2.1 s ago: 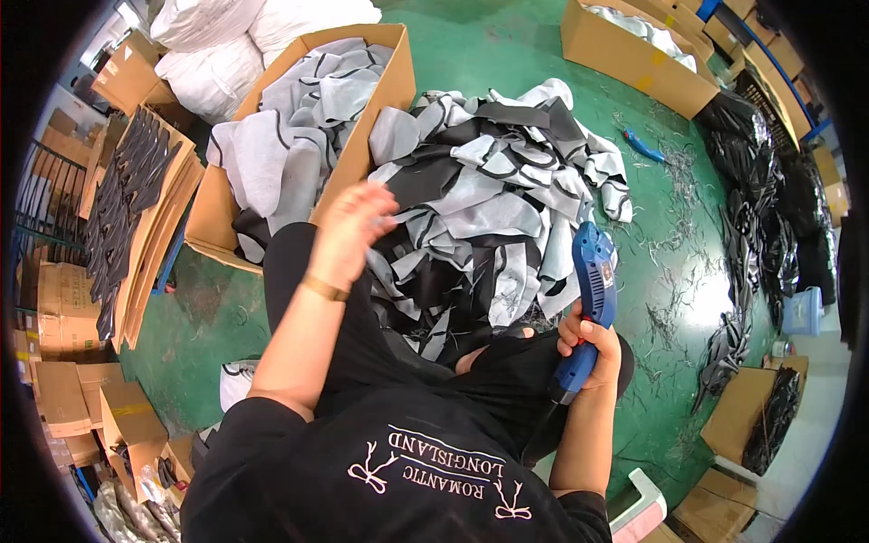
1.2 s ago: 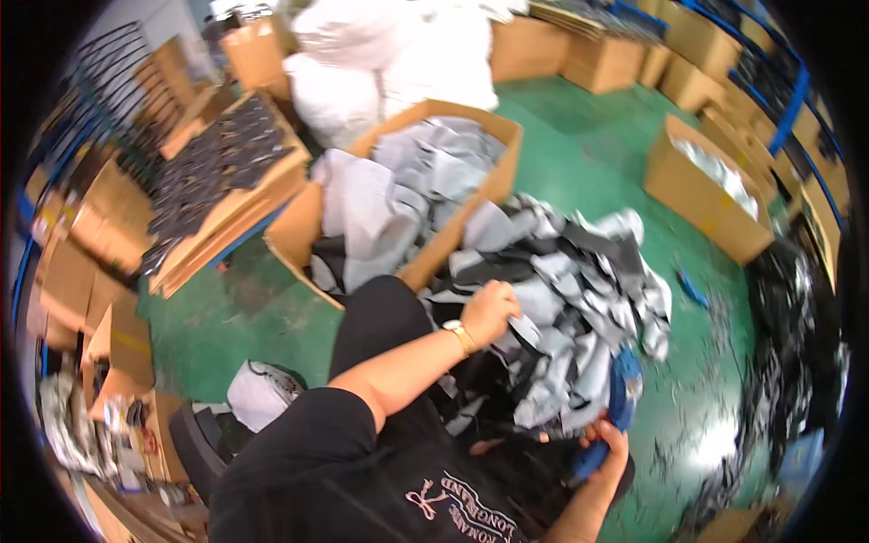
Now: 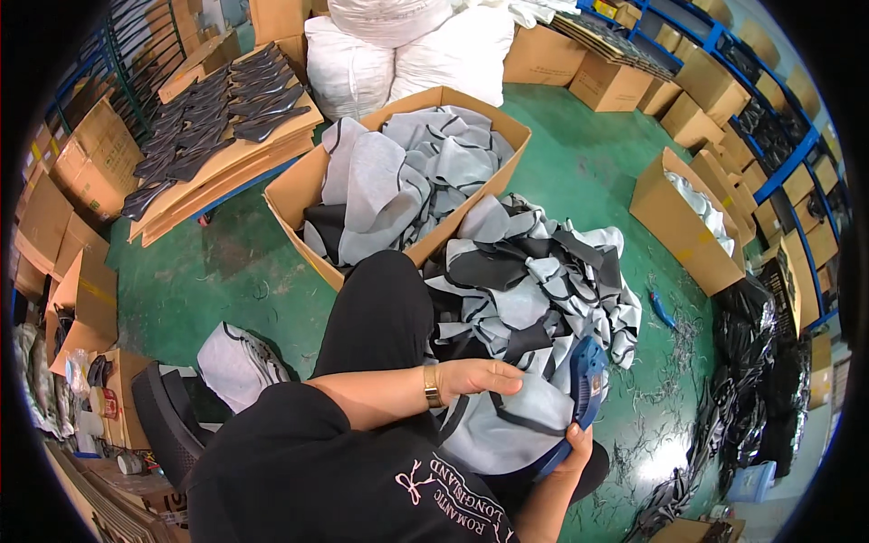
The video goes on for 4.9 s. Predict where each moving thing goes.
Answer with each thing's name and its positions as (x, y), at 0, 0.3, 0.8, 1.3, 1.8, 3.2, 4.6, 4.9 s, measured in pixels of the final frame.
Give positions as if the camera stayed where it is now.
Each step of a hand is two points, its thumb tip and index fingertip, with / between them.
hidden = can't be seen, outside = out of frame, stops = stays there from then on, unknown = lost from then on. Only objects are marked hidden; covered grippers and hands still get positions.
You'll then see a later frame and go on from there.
blue electric fabric scissors: (585, 394) (599, 405) (593, 397) (559, 366) (577, 335) (559, 397) (570, 413) (572, 414)
gray fabric piece with black trim: (508, 421) (515, 425) (526, 380) (524, 345) (523, 335) (510, 293) (535, 302) (537, 302)
left hand: (510, 391)/(528, 398) (516, 371)/(520, 379) (489, 354)/(514, 353) (544, 375)/(551, 360) (556, 358)/(558, 343) (527, 317)/(531, 310) (538, 316)/(540, 306) (541, 318)/(543, 308)
right hand: (576, 427)/(565, 393) (588, 423)/(580, 404) (584, 397)/(581, 391) (534, 391)/(548, 379) (564, 364)/(569, 347) (537, 423)/(545, 410) (553, 438)/(558, 423) (555, 440)/(559, 425)

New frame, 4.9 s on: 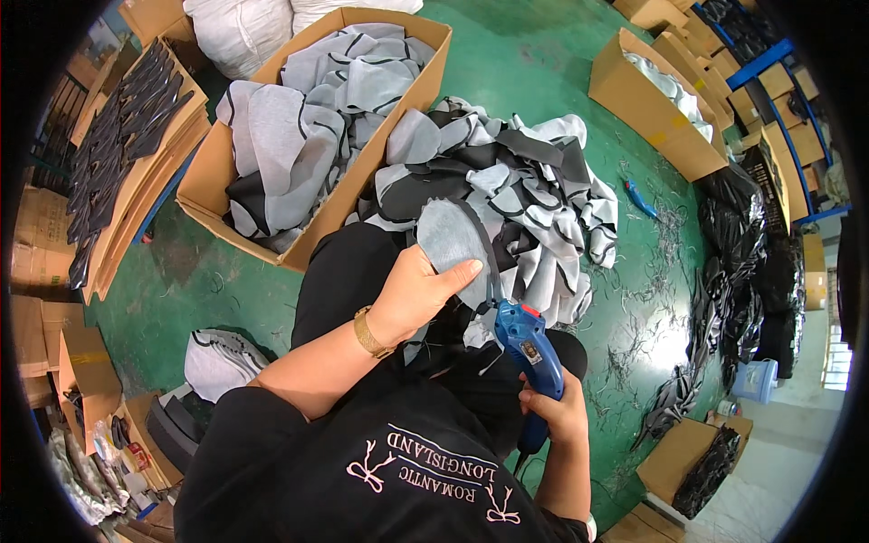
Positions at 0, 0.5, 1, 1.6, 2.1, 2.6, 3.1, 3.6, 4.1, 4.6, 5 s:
blue electric fabric scissors: (539, 364) (542, 360) (540, 345) (526, 287) (535, 370) (533, 364) (541, 362) (544, 359) (545, 355) (545, 351) (530, 289)
gray fabric piece with black trim: (456, 263) (463, 273) (466, 291) (472, 323) (465, 302) (470, 311) (471, 285) (470, 295) (466, 301) (470, 315) (476, 325)
left hand: (477, 268)/(480, 251) (478, 287)/(481, 275) (474, 316)/(478, 303) (495, 291)/(502, 277) (487, 271)/(501, 244) (491, 289)/(505, 262) (480, 264)/(486, 255) (480, 281)/(485, 269) (464, 309)/(467, 299) (460, 331)/(448, 314) (493, 333)/(485, 329)
right hand: (522, 397)/(527, 376) (524, 396)/(528, 373) (523, 380)/(523, 358) (506, 328)/(516, 304) (528, 403)/(519, 387) (527, 398)/(515, 383) (525, 394)/(532, 374) (525, 393)/(531, 372) unknown

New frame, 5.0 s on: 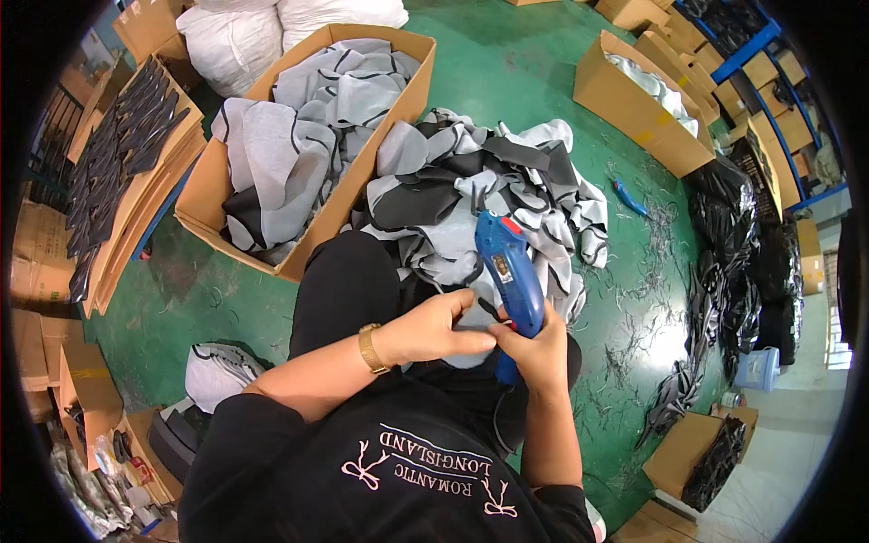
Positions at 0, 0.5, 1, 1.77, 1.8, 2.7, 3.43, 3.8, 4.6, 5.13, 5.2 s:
blue electric fabric scissors: (519, 285) (540, 311) (535, 363) (554, 363) (555, 363) (551, 313) (534, 377) (546, 342) (539, 359) stops
gray fabric piece with black trim: (468, 323) (461, 283) (466, 270) (469, 283) (470, 285) (473, 292) (474, 287) (481, 291) (466, 297) (462, 308) (459, 311)
left hand: (485, 329)/(477, 327) (471, 263)/(481, 254) (486, 272)/(490, 253) (474, 299)/(491, 278) (472, 300)/(489, 280) (485, 282)/(495, 268) (488, 289)/(494, 277) (491, 304)/(500, 283) (468, 270)/(474, 266) (470, 284)/(479, 273) (469, 288)/(477, 276)
right hand: (494, 329)/(509, 309) (518, 345)/(527, 327) (517, 396)/(519, 376) (538, 396)/(537, 375) (538, 396)/(536, 375) (531, 353)/(529, 337) (526, 414)/(516, 398) (535, 378)/(526, 362) (525, 389)/(524, 372) stops

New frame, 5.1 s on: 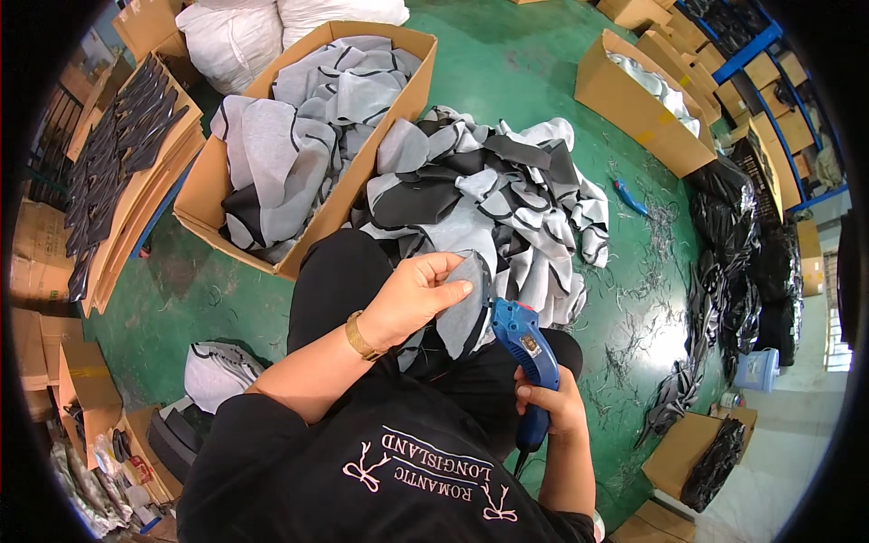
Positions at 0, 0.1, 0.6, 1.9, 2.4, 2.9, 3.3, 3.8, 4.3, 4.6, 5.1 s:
blue electric fabric scissors: (535, 360) (536, 360) (544, 352) (569, 308) (547, 283) (573, 282) (520, 297) (528, 297) (514, 361) (519, 358) (530, 361)
gray fabric piece with black trim: (462, 308) (459, 311) (458, 319) (271, 171) stops
gray fabric piece with black trim: (460, 228) (460, 228) (460, 228) (459, 235) (449, 325) (500, 326) (470, 293) (452, 291) (436, 272) (444, 271) (449, 274)
left hand: (470, 285)/(480, 274) (469, 288)/(478, 277) (468, 311)/(481, 294) (444, 241)/(438, 247) (485, 310)/(505, 292) (447, 348)/(473, 327) (452, 265)/(475, 259) (465, 283)/(468, 278) (455, 265)/(461, 260) (460, 274)/(466, 266) (462, 295)/(467, 269)
right hand: (523, 392)/(520, 375) (523, 393)/(522, 375) (528, 387)/(525, 363) (566, 339)/(553, 321) (523, 330)/(532, 288) (552, 300)/(556, 284) (493, 326)/(509, 305) (507, 330)/(516, 314) (498, 395)/(502, 374) (502, 392)/(506, 372) (515, 395)/(518, 372)

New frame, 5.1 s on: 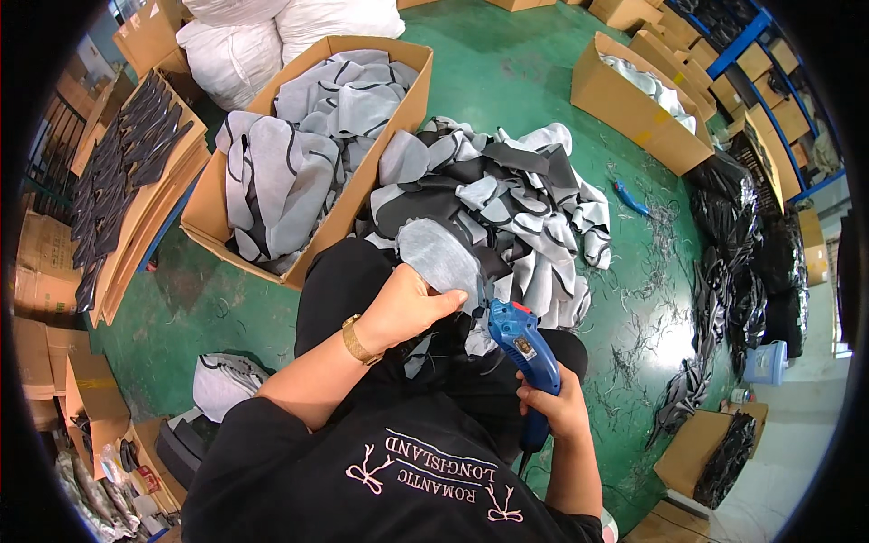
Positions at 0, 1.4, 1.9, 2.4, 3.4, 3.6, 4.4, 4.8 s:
blue electric fabric scissors: (534, 360) (538, 352) (525, 359) (543, 345) (553, 331) (532, 357) (540, 362) (536, 295)
gray fabric piece with black trim: (447, 271) (451, 293) (455, 306) (461, 303) (465, 292) (459, 296) (456, 308) (474, 313)
left hand: (464, 296)/(467, 271) (466, 261)/(479, 250) (477, 286)/(488, 267) (472, 280)/(480, 261) (470, 279)/(478, 263) (469, 277)/(473, 263) (447, 326)/(452, 307) (461, 330)/(461, 316)
right hand: (521, 394)/(522, 372) (531, 386)/(521, 371) (519, 395)/(511, 385) (537, 383)/(526, 370) (533, 370)/(535, 351) (522, 390)/(525, 370) (526, 393)/(523, 372) (511, 336)/(519, 315)

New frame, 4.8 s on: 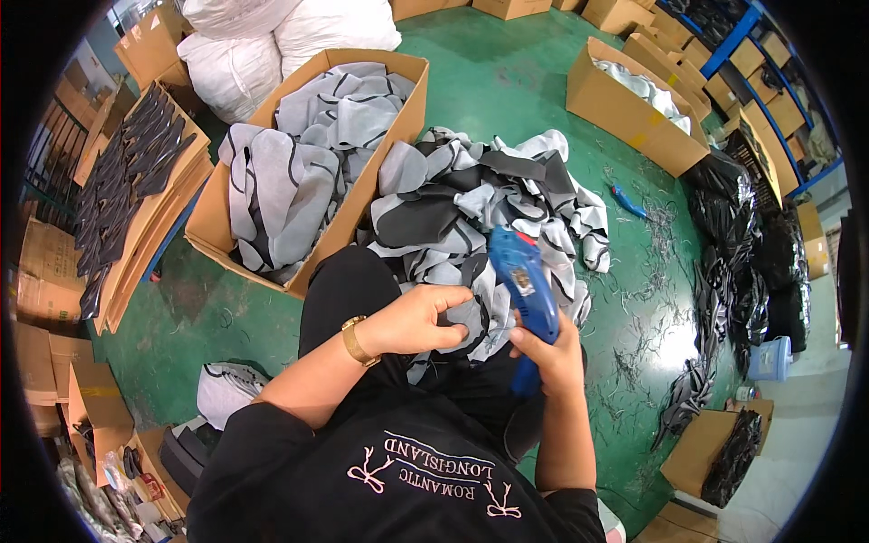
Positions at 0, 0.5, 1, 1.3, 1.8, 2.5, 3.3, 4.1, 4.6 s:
blue electric fabric scissors: (532, 296) (507, 292) (540, 342) (529, 354) (542, 358) (557, 298) (533, 376) (549, 317) (520, 295)
gray fabric piece with black trim: (472, 315) (465, 317) (453, 267) (456, 269) (455, 276) (478, 301) (467, 294) (477, 306) (471, 325)
left hand: (460, 332)/(460, 319) (437, 263)/(467, 269) (456, 255)/(460, 246) (469, 271)/(472, 256) (468, 290)/(476, 277) (467, 326)/(486, 309) (475, 283)/(484, 267) (489, 312)/(498, 288) (482, 293)/(475, 304)
right hand: (509, 336)/(516, 316) (492, 340)/(500, 314) (521, 376)/(526, 355) (512, 386)/(516, 367) (525, 390)/(528, 368) (530, 336)/(539, 316) (528, 408)/(521, 398) (534, 349)/(530, 332) (506, 334)/(517, 317)

